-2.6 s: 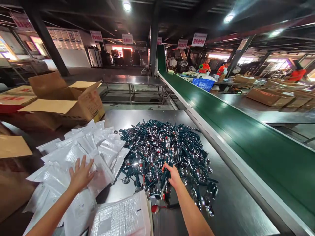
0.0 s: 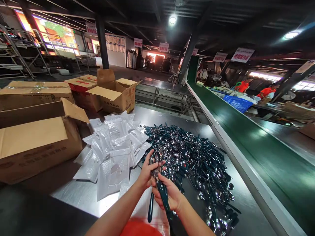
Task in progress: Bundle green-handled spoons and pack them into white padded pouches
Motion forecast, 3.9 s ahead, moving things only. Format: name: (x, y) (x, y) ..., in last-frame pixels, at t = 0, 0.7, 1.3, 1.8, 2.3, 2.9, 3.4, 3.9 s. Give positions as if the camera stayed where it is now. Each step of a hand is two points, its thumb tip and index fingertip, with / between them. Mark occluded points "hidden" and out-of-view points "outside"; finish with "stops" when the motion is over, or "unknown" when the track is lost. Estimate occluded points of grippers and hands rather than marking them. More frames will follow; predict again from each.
bundle of green-handled spoons: (160, 186) (157, 183) (149, 183) (149, 186) (151, 182) (155, 183) (160, 181) (162, 191)
left hand: (159, 162)/(153, 150) (154, 155)/(147, 146) (149, 156)/(146, 156) (147, 156)/(154, 159) (149, 154)/(148, 152) (150, 158)/(147, 154) (148, 159)/(151, 161) (158, 181)/(158, 191)
right hand: (157, 171)/(154, 184) (157, 170)/(146, 190) (192, 165)/(182, 164) (158, 193)/(153, 190) (158, 179)/(151, 181) (162, 179)/(160, 180) (170, 175)/(168, 177) (172, 180)/(171, 178)

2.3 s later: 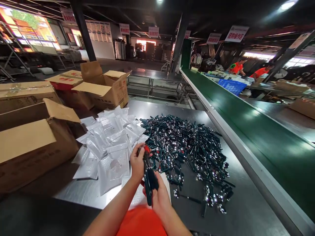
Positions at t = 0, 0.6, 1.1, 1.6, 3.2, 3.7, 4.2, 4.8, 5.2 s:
bundle of green-handled spoons: (149, 173) (153, 173) (158, 170) (161, 179) (139, 173) (142, 175) (141, 175) (157, 173) (159, 180)
left hand: (144, 147)/(143, 144) (145, 151)/(142, 147) (144, 151)/(148, 153) (156, 171)/(158, 179) (140, 177)/(139, 184) (140, 179)/(141, 185) (139, 178)/(140, 185) (149, 169)/(153, 177) (153, 174)/(158, 184)
right hand: (156, 169)/(149, 172) (160, 169)/(158, 170) (167, 164)/(166, 166) (169, 168)/(169, 166) (197, 199)/(199, 202) (195, 198)/(200, 201) (196, 194)/(198, 198) (181, 175)/(180, 175) (173, 172)/(172, 170)

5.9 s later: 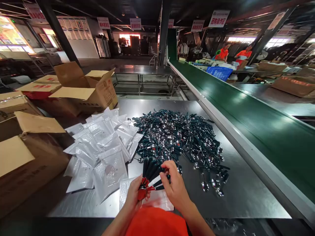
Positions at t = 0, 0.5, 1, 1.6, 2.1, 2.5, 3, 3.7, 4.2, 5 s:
bundle of green-handled spoons: (152, 178) (153, 180) (152, 180) (154, 183) (155, 184) (157, 186) (163, 184) (179, 188) (189, 172) (184, 174)
white padded pouch: (146, 195) (146, 195) (146, 195) (146, 195) (146, 195) (146, 195) (146, 195) (147, 191) (145, 187) (161, 170)
left hand: (146, 175)/(145, 183) (147, 177)/(148, 184) (146, 178)/(146, 185) (146, 178)/(145, 185) (149, 183)/(145, 191) (148, 176)/(151, 188) (151, 172)/(154, 184) (157, 187)/(158, 188) (156, 178)/(155, 178) (167, 176)/(169, 177)
right hand: (164, 172)/(161, 168) (168, 176)/(165, 173) (160, 174)/(160, 173) (160, 177)/(158, 173) (164, 173)/(161, 161) (164, 171)/(164, 171) (169, 170)/(171, 172) (188, 181)/(188, 186) (201, 167)/(200, 171) (190, 179)/(188, 178)

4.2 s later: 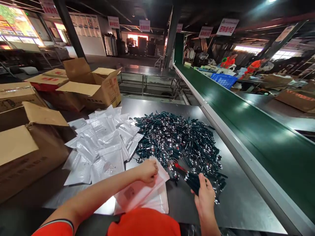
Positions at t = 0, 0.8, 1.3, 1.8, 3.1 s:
bundle of green-handled spoons: (187, 176) (182, 177) (174, 178) hidden hidden
white padded pouch: (142, 187) (160, 171) (175, 177) (176, 191) (163, 186)
left hand: (154, 179)/(152, 179) (165, 178)/(167, 179) (172, 184)/(174, 191) (166, 181)/(164, 164) (157, 166)/(156, 177)
right hand: (199, 172)/(197, 176) (188, 183)/(187, 181) (190, 186)/(197, 157) (179, 182)/(176, 181) (217, 200)/(210, 196)

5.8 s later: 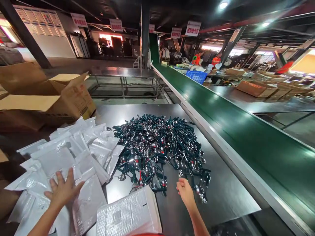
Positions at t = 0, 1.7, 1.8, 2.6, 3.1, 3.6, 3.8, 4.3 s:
white padded pouch: (58, 169) outside stops
bundle of green-handled spoons: hidden (174, 162) (172, 163) (143, 204) (133, 214) (127, 226) (131, 225) (117, 230)
left hand: (81, 176)/(70, 170) (86, 179)/(76, 176) (88, 177)/(81, 174) (123, 185)/(127, 183) (119, 177)/(120, 180) (94, 171)/(93, 165) (73, 165)/(73, 164) (100, 170)/(109, 167)
right hand: (179, 182)/(178, 180) (175, 167)/(174, 165) (173, 170)/(172, 168) (142, 214)/(140, 201) (132, 225)/(134, 214) outside/(128, 218) outside/(129, 225) outside

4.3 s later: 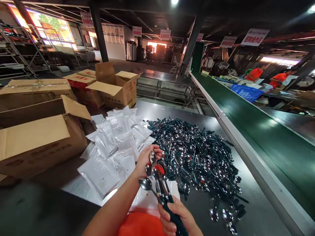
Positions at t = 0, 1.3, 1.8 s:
bundle of green-handled spoons: (163, 191) (171, 190) (166, 187)
left hand: (156, 144)/(158, 146) (162, 162)/(158, 162) (150, 153)/(148, 152)
right hand: (168, 203)/(167, 208) (170, 189)/(163, 184) (160, 193)/(158, 186)

